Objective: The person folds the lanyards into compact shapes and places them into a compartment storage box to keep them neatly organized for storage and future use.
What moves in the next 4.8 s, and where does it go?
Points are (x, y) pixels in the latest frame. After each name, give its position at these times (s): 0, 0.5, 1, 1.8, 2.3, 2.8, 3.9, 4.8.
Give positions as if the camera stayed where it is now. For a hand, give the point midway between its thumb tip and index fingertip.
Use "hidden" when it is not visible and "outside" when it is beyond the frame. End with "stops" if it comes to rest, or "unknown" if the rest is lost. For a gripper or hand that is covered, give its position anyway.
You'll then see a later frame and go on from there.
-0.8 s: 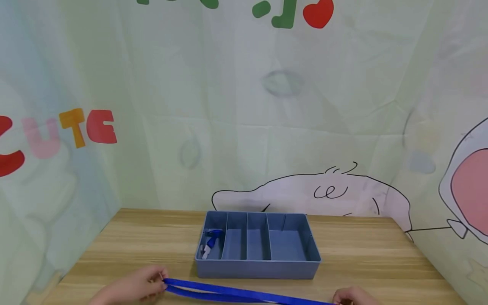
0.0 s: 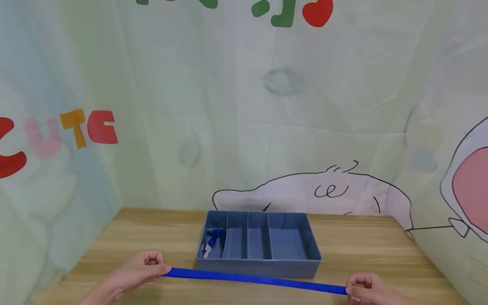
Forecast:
blue lanyard with white clip: (256, 280) (258, 280) (261, 279) (265, 276) (269, 273) (270, 286) (266, 285) (269, 266)
left hand: (158, 267) (159, 274) (164, 275) (174, 267) (181, 254) (198, 254) (249, 256) (259, 249)
right hand: (336, 288) (340, 277) (338, 272) (340, 270) (344, 256) (330, 249) (271, 251) (262, 235)

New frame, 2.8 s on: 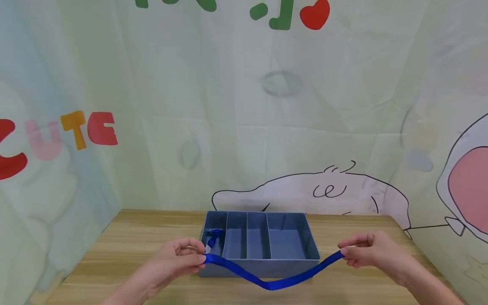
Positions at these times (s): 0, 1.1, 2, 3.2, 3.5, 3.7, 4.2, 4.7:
blue lanyard with white clip: (269, 285) (266, 284) (268, 265) (274, 262) (277, 254) (278, 258) (289, 267) (286, 272)
left hand: (197, 254) (248, 256) (258, 249) (258, 239) (252, 237) (244, 240) (234, 251) (233, 260)
right hand: (328, 248) (270, 250) (261, 234) (267, 259) (283, 269) (292, 273) (323, 276) (320, 270)

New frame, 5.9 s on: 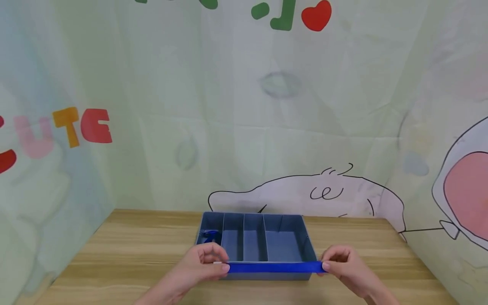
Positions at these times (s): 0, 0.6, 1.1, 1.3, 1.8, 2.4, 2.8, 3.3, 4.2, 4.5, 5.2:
blue lanyard with white clip: (274, 267) (275, 272) (275, 275) (277, 279) (278, 274) (282, 275) (285, 279) (281, 281) (284, 277) (288, 284) (279, 272)
left hand: (221, 261) (223, 264) (223, 270) (226, 273) (229, 266) (243, 260) (256, 261) (270, 263) (268, 260) (269, 263) (260, 262)
right hand: (311, 261) (303, 265) (305, 268) (306, 265) (309, 259) (300, 256) (288, 258) (273, 263) (268, 258) (266, 260) (278, 267)

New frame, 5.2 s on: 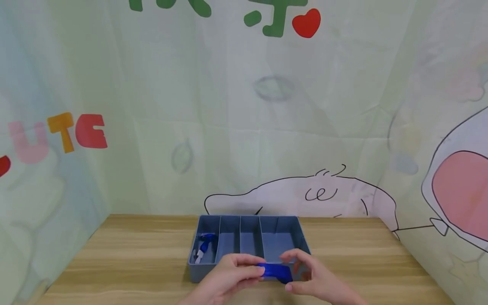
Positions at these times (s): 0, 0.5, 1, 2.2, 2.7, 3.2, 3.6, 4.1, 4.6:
blue lanyard with white clip: (275, 272) (282, 276) (283, 278) (270, 281) (270, 278) (271, 281) stops
left hand: (256, 262) (256, 276) (256, 279) (246, 276) (246, 273) (249, 276) (257, 275) (262, 273) (267, 275)
right hand: (275, 267) (289, 268) (292, 266) (276, 271) (275, 270) (279, 275) (282, 268) (278, 270) (270, 273)

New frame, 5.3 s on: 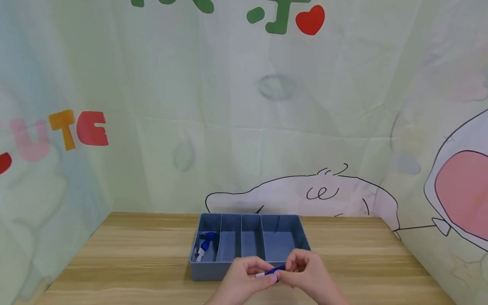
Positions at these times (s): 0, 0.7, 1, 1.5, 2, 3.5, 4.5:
blue lanyard with white clip: (274, 272) (275, 275) (274, 272) (272, 275) (271, 278) (245, 256) (235, 227)
left hand: (266, 269) (263, 269) (260, 266) (259, 269) (257, 274) (233, 255) (223, 227)
right hand: (273, 269) (271, 267) (271, 265) (271, 267) (269, 272) (296, 237) (296, 240)

